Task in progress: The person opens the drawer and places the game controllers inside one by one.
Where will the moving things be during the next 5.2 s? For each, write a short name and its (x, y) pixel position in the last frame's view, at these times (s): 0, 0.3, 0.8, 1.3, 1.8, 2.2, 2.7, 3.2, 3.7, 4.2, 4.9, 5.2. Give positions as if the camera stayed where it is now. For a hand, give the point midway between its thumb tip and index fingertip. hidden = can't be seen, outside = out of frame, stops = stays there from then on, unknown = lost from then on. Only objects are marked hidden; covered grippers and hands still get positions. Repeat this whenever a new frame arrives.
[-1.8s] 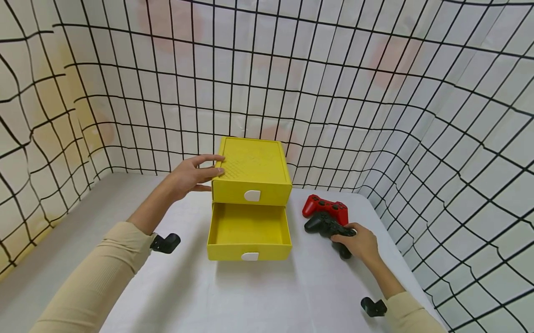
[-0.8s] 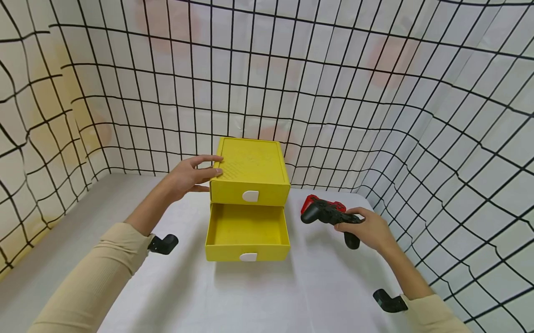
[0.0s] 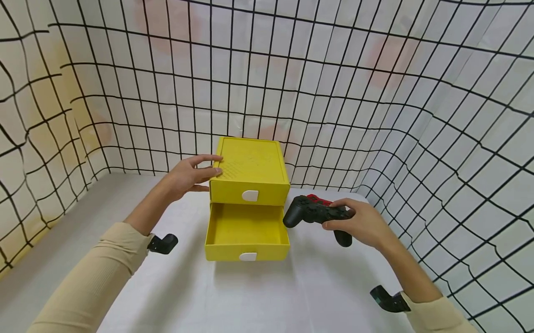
black game controller: (319, 215) (308, 217) (289, 218) (269, 217) (253, 217) (250, 219) (246, 220) (244, 222) (243, 224) (245, 224) (248, 220) (248, 220)
right hand: (329, 216) (320, 217) (302, 219) (282, 218) (269, 218) (264, 220) (260, 223) (259, 225) (259, 227) (259, 226) (273, 223) (281, 225)

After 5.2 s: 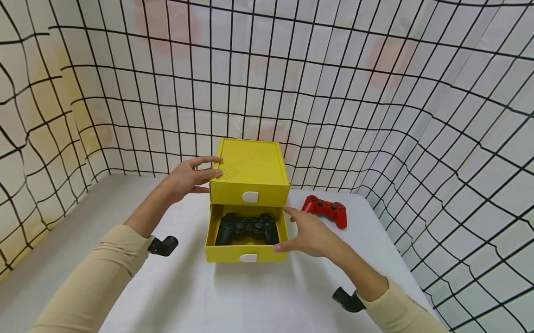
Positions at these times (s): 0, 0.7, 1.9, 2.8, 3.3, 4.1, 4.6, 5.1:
yellow drawer with white handle: (247, 253) (247, 252) (247, 240) (247, 232) (247, 228) (246, 217) stops
right hand: (281, 226) (283, 229) (281, 219) (282, 217) (281, 216) (281, 208) stops

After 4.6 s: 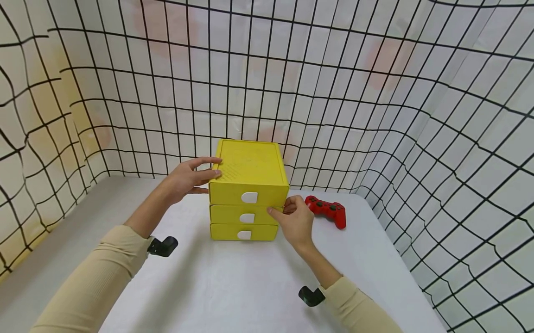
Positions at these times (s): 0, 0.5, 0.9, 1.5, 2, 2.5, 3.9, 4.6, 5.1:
yellow drawer with white handle: (244, 232) (244, 232) (244, 232) (244, 232) (243, 231) (243, 236) (242, 261) (242, 269) (241, 269)
right hand: (280, 206) (279, 207) (281, 212) (258, 233) (253, 233) (252, 237) (254, 267) (254, 276) (251, 276)

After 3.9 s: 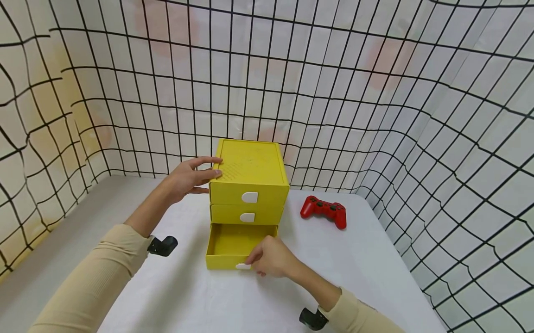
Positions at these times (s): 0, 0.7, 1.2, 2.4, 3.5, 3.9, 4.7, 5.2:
right hand: (254, 266) (254, 276) (252, 276) (298, 217) (344, 198) (343, 202) (334, 205) (335, 207)

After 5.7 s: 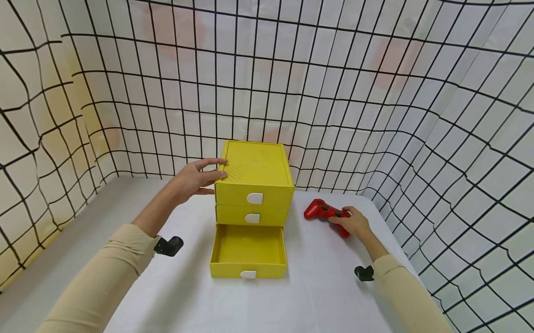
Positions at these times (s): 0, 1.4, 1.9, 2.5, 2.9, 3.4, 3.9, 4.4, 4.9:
red game controller: (328, 214) (328, 215) (322, 217) (313, 230) (304, 234) (285, 237) (267, 238) (255, 241) (250, 243)
right hand: (341, 213) (343, 217) (334, 218) (323, 228) (313, 231) (296, 233) (278, 234) (267, 237) (261, 241)

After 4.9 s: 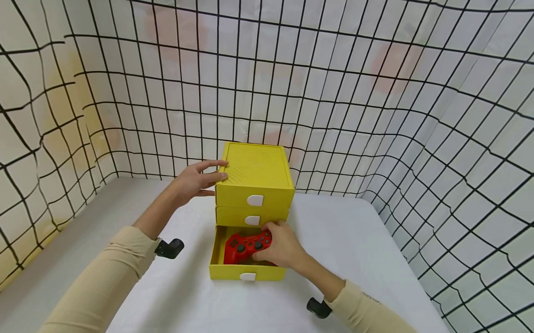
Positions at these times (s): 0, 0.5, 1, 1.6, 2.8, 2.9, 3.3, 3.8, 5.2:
yellow drawer with white handle: (248, 272) (248, 272) (248, 272) (248, 272) (248, 272) (248, 272) (248, 272) (248, 273) (250, 258)
right hand: (261, 243) (260, 245) (262, 247) (262, 249) (273, 243) (274, 244) (280, 249) (284, 256) (285, 243)

